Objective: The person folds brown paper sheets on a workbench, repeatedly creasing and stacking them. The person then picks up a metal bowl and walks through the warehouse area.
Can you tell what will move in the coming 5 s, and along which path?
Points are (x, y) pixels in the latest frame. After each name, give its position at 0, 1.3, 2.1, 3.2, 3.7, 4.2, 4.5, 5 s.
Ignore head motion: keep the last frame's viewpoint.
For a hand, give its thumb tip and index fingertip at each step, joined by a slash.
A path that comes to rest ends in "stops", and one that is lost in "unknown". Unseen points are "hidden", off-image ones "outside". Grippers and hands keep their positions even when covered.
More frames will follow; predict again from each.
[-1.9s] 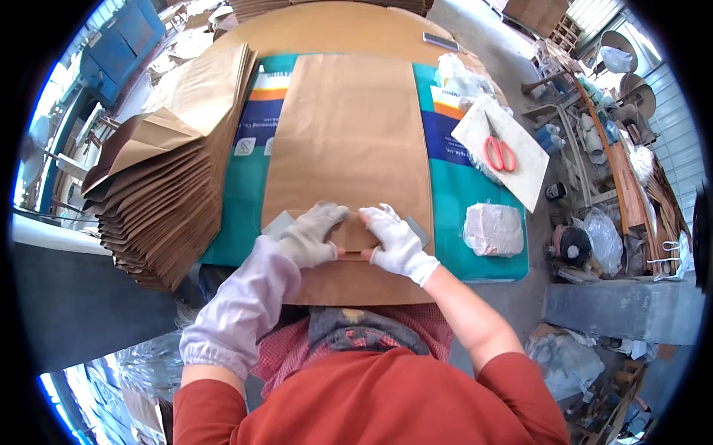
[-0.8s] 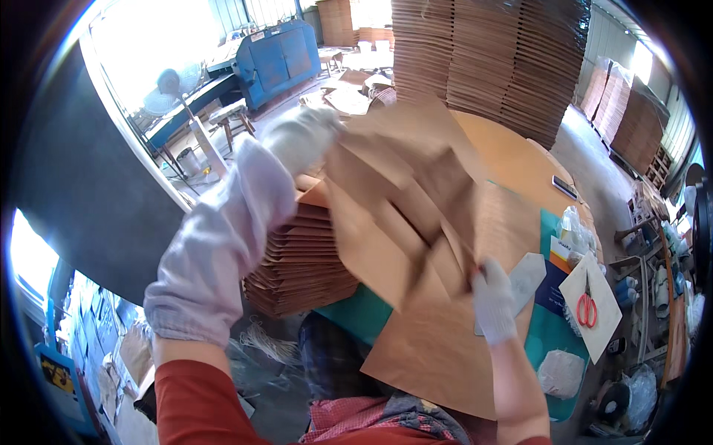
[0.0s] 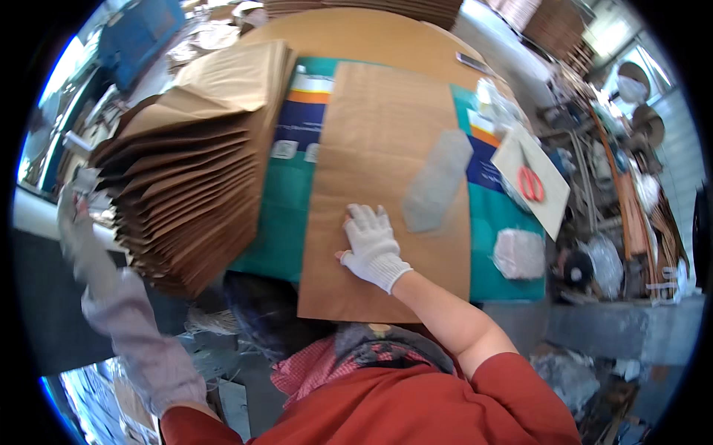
brown paper bag: (388, 184) (408, 204) (407, 205) (391, 173) (401, 167) (399, 169) (410, 169) (420, 179)
left hand: (84, 200)/(83, 182) (325, 246)/(330, 226) (323, 246)/(329, 226) (314, 224)/(307, 228) (345, 230)/(343, 205) (345, 245)/(339, 199) (370, 205)/(361, 182) (364, 242)/(374, 205)
right hand: (341, 246)/(351, 220) (469, 257)/(467, 257) (468, 259)/(467, 255) (463, 246)/(474, 237) (409, 245)/(420, 212) (436, 246)/(452, 215) (450, 258)/(461, 235) (405, 259)/(413, 218)

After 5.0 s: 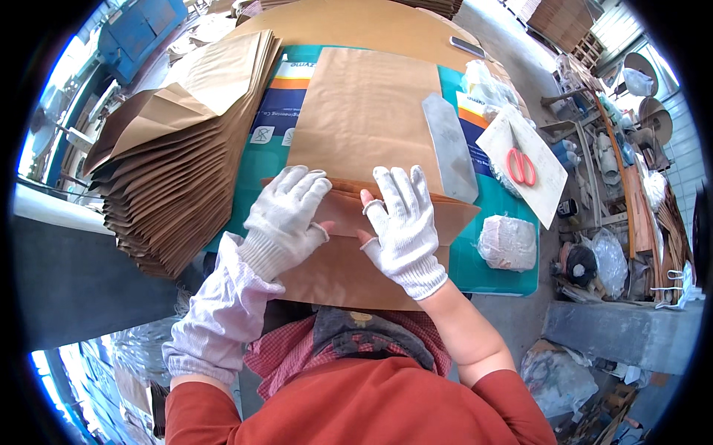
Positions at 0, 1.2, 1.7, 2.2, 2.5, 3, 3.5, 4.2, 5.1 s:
grey metal template plate: (449, 149) (449, 149) (449, 149) (449, 149) (449, 149) (445, 141) (360, 243) (353, 233) (362, 235)
brown paper bag: (365, 150) (364, 170) (363, 167) (362, 167) (364, 166) stops
left hand: (320, 222)/(327, 183) (402, 253)/(414, 235) (377, 203)/(376, 175) (300, 228)/(302, 204) (320, 249)/(315, 207) (347, 248)/(350, 200) (312, 253)/(290, 219) (315, 266)/(313, 235) (306, 273)/(316, 243)
right hand: (368, 240)/(370, 196) (418, 244)/(425, 212) (399, 244)/(412, 212) (376, 225)/(390, 191) (375, 223)/(389, 192) (446, 160)/(467, 162) (412, 228)/(415, 223) (398, 217)/(402, 207) (367, 255)/(370, 224)

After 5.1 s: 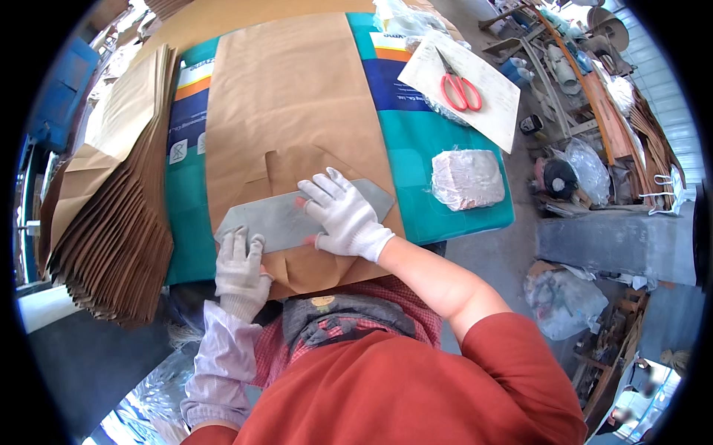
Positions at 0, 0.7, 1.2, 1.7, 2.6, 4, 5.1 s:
grey metal template plate: (299, 218) (302, 192) (299, 205) (295, 217) (388, 105) stops
brown paper bag: (292, 139) (290, 134) (290, 130) (287, 139) (117, 130) (110, 131) (110, 131)
brown paper bag: hidden hidden hidden hidden (247, 184) (293, 155) (272, 131)
left hand: (262, 272)/(259, 239) (271, 231)/(248, 207) (277, 235)/(278, 201) (239, 237)/(224, 208) unknown
right hand: (315, 235)/(307, 202) (352, 215)/(363, 188) (343, 220)/(343, 197) (348, 208)/(355, 177) (220, 112)/(211, 87) (390, 197)/(402, 184) (391, 181)/(400, 174)

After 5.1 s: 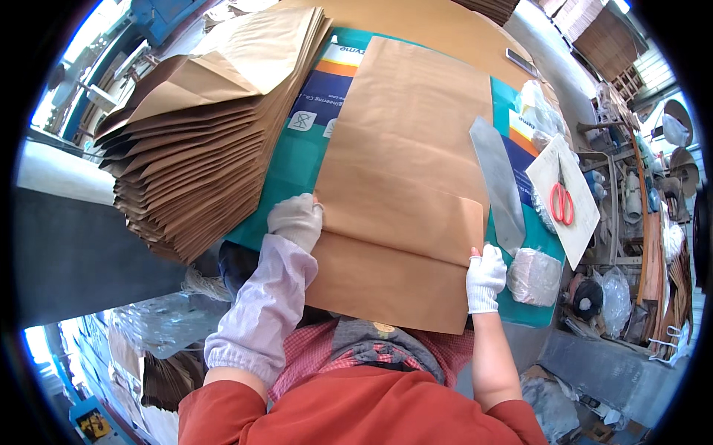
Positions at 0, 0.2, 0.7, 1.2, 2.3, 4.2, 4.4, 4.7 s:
brown paper bag: (408, 158) (413, 155) (417, 156) (417, 153) (429, 185) (405, 168) stops
left hand: (317, 203)/(308, 207) (316, 202)/(309, 205) (394, 256)/(418, 212) (380, 200)/(381, 157) (361, 254)/(363, 239) (338, 239)/(339, 196) (346, 242)/(342, 195) (352, 242)/(349, 196)
right hand: (476, 250)/(485, 248) (461, 243)/(475, 223) (388, 230)/(399, 194) (455, 245)/(474, 218) (513, 296)/(495, 259) (413, 242)/(436, 209) stops

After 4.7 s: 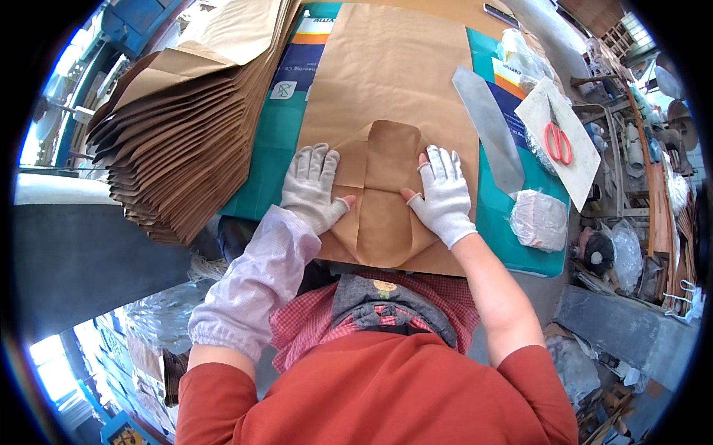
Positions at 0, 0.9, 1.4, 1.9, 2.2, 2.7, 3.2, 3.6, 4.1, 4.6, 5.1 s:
grey metal template plate: (489, 129) (485, 114) (384, 167) (372, 190) (369, 192) (383, 190) (381, 191) (378, 190) (387, 169) (310, 180) (378, 181)
brown paper bag: (390, 122) (396, 126) (394, 108) (395, 118) (395, 118) (395, 118) (395, 118) (387, 119) (392, 110) (392, 117) (395, 116)
left hand: (346, 200)/(336, 154) (409, 182)/(386, 134) (399, 169)/(382, 141) (327, 225)/(332, 198) (330, 225)/(333, 198) (324, 224)/(335, 197) (323, 230)/(333, 199) (328, 216)/(333, 203) (351, 182)/(335, 135) (368, 221)/(385, 175) (312, 196)/(299, 165)
right hand: (409, 193)/(426, 158) (484, 143)/(506, 140) (443, 156)/(448, 153) (412, 174)/(415, 169) (411, 173)/(413, 169) (389, 215)/(393, 176) (388, 213)/(393, 177) (432, 228)/(430, 221) (422, 190)/(448, 164) (409, 221)/(414, 186) (433, 184)/(454, 163)

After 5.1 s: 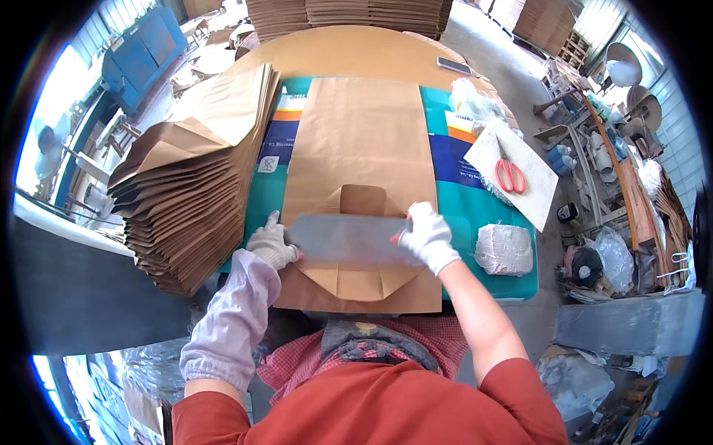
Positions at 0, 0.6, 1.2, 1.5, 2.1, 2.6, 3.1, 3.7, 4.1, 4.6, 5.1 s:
grey metal template plate: (351, 239) (424, 167) (434, 173) stops
brown paper bag: (361, 180) (340, 160) (199, 145) (207, 118) stops
brown paper bag: hidden hidden (334, 168) (347, 180) (359, 196) (367, 200) (364, 200) (359, 171) stops
left hand: (296, 257)/(283, 230) (238, 142)/(243, 138) (124, 195)/(124, 187) (111, 207)/(101, 189) (295, 246)/(291, 222) (302, 248)/(298, 224) (298, 249)/(300, 228) (289, 234)/(282, 239) (291, 229)/(283, 236) (291, 226)/(282, 231) (324, 254)/(318, 213)
right hand: (398, 235)/(415, 215) (407, 216)/(408, 208) (229, 183)/(231, 182) (319, 235)/(328, 208) (432, 245)/(444, 240) (435, 251)/(450, 244) (440, 242)/(445, 231) (438, 238)/(448, 241) (439, 239)/(445, 237) (391, 245)/(396, 212) (394, 246)/(405, 207)

